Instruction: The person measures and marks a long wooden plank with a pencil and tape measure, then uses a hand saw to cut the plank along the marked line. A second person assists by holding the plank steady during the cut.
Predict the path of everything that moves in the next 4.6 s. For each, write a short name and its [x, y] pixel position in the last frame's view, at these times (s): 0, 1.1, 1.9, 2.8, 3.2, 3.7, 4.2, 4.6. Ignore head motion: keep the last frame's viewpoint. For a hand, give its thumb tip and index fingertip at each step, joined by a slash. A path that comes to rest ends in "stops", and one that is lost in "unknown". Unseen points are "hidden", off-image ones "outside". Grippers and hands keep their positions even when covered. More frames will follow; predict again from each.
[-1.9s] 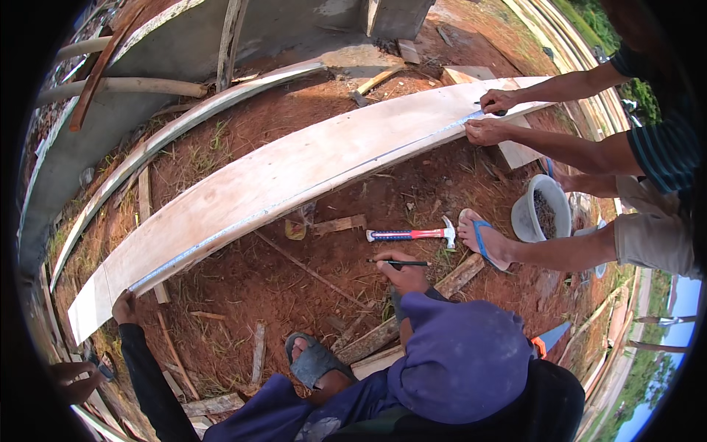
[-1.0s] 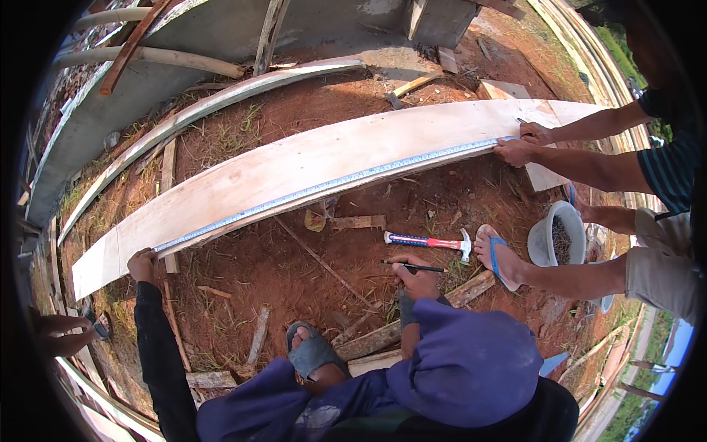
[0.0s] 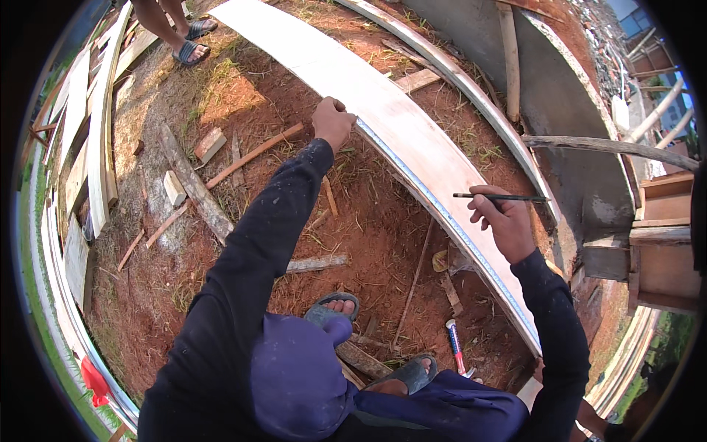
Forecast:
dark pencil: [500, 197] [402, 100] [368, 254] [402, 93] [379, 87] [376, 86] [443, 108] [447, 290]
tape measure: [453, 221] [428, 199] [496, 255] [428, 189] [428, 189] [429, 192] [426, 190] [475, 231]
left hand: [353, 117]/[342, 111] [360, 123]/[344, 114] [346, 114]/[326, 105] [363, 127]/[343, 122] [364, 123]/[341, 120] [361, 125]/[342, 120] [360, 128]/[340, 119] [369, 109]/[349, 97]
right hand: [478, 200]/[470, 193] [412, 82]/[411, 69] [367, 258]/[358, 257] [384, 98]/[391, 100] [367, 98]/[377, 97] [366, 96]/[375, 95] [433, 102]/[431, 101] [440, 273]/[441, 275]

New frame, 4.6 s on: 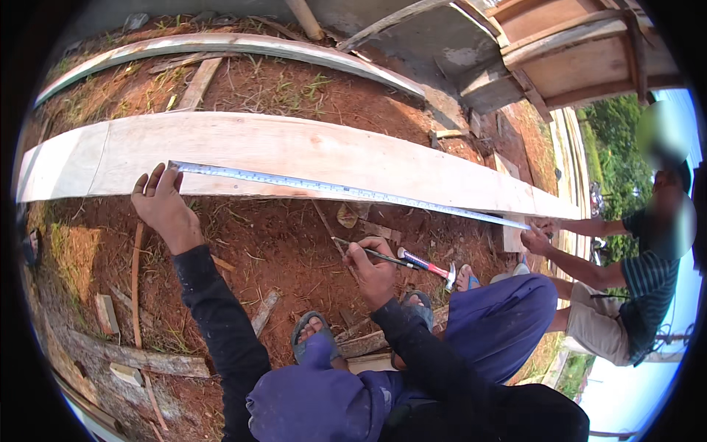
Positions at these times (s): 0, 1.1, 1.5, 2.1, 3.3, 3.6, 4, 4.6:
dark pencil: [373, 253] [368, 265] [333, 231] [448, 259] hidden hidden [416, 250] [445, 258]
tape measure: [353, 192] [568, 211] hidden hidden hidden hidden hidden hidden
left hand: [170, 169]/[148, 172] [341, 195]/[337, 192] [317, 211]/[332, 213] [388, 303]/[361, 272] [344, 388]/[339, 376] [367, 411]/[345, 398] [477, 416]/[440, 392] [442, 370]/[386, 352]
right hand: [355, 246]/[357, 246] [364, 252]/[360, 241] [328, 242]/[336, 226] [445, 285]/[440, 270] [413, 250]/[411, 238] [409, 262]/[408, 250] [413, 263]/[413, 251] [438, 264]/[444, 259]

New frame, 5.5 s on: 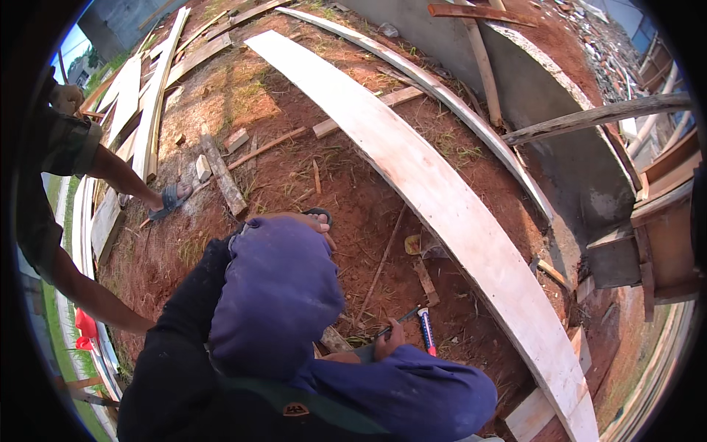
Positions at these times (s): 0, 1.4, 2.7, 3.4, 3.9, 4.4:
dark pencil: [398, 320] hidden [459, 320] [364, 135] [331, 93] [319, 114]
blue hand saw with orange handle: hidden [120, 159] [280, 78] [303, 109] [297, 124] [297, 126]
left hand: [309, 239]/[317, 244] [170, 123]/[162, 121] [274, 65]/[281, 84] [292, 107]/[282, 118] [279, 127]/[271, 140] [270, 138]/[264, 139]
right hand: [384, 332]/[390, 318] [392, 330]/[399, 316] [447, 327]/[454, 311] [357, 154]/[352, 138] [325, 92]/[332, 91] [313, 115]/[313, 113]

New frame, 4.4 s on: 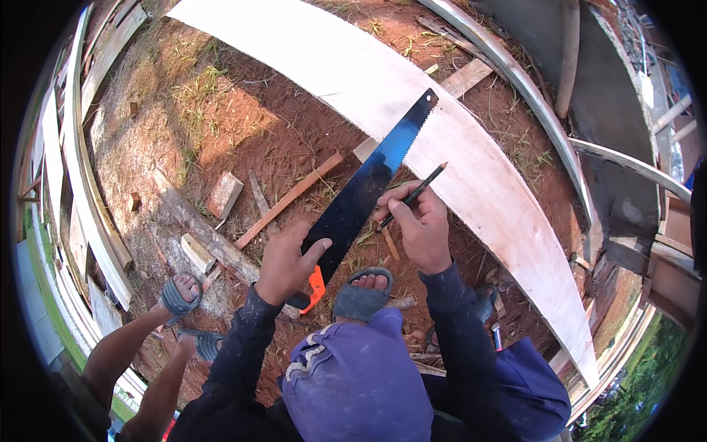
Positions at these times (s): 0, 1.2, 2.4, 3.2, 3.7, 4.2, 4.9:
dark pencil: [413, 196] [388, 189] [397, 233] stops
blue hand saw with orange handle: [359, 199] [389, 163] [408, 155] [404, 160] stops
left hand: [324, 239]/[309, 238] [365, 225]/[380, 191] [416, 136]/[427, 102] unknown
right hand: [401, 196]/[400, 191] [381, 195]/[365, 208] [378, 227]/[375, 216] stops

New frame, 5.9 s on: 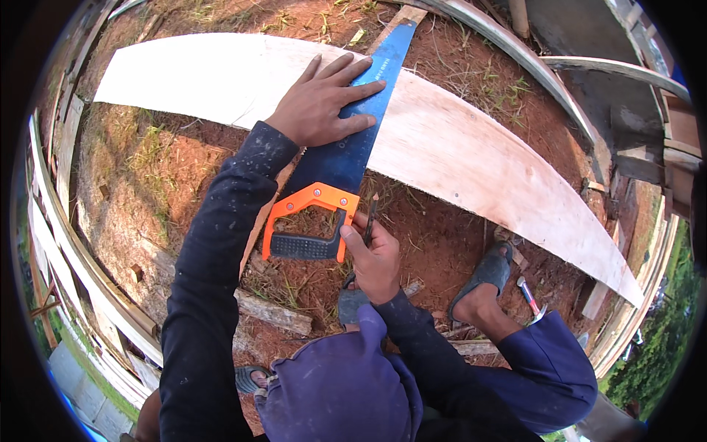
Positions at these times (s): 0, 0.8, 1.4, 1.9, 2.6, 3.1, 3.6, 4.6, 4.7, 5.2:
dark pencil: [369, 224] [373, 223] [371, 219] [379, 213] [444, 104] [435, 89] [432, 123] [436, 39] stops
right hand: [346, 230]/[347, 212] [347, 228]/[346, 212] [347, 229]/[344, 215] [378, 224]/[376, 209] [427, 83]/[428, 89] [421, 80]/[420, 79] [420, 106]/[421, 96] [407, 40]/[416, 41] stops

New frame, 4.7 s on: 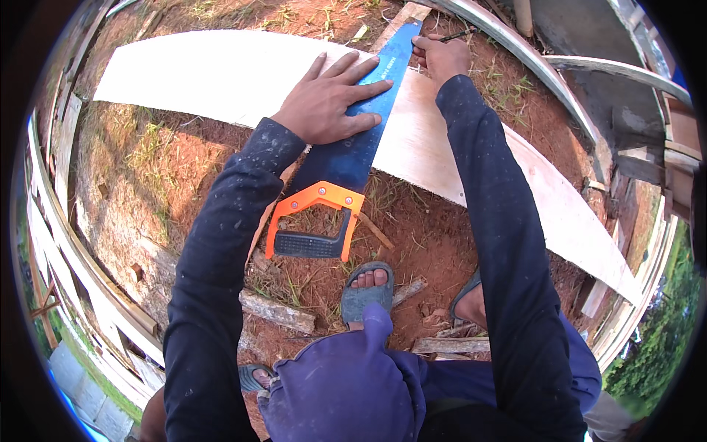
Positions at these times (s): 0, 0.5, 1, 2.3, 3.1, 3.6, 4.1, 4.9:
dark pencil: [444, 39] [442, 38] [444, 39] [483, 181] [433, 103] [430, 100] [408, 215] [443, 92]
right hand: [416, 38]/[425, 39] [413, 39]/[422, 38] [414, 39]/[421, 39] [477, 171]/[479, 163] [428, 94]/[432, 89] [422, 94]/[424, 89] [397, 204]/[398, 202] [428, 86]/[428, 85]

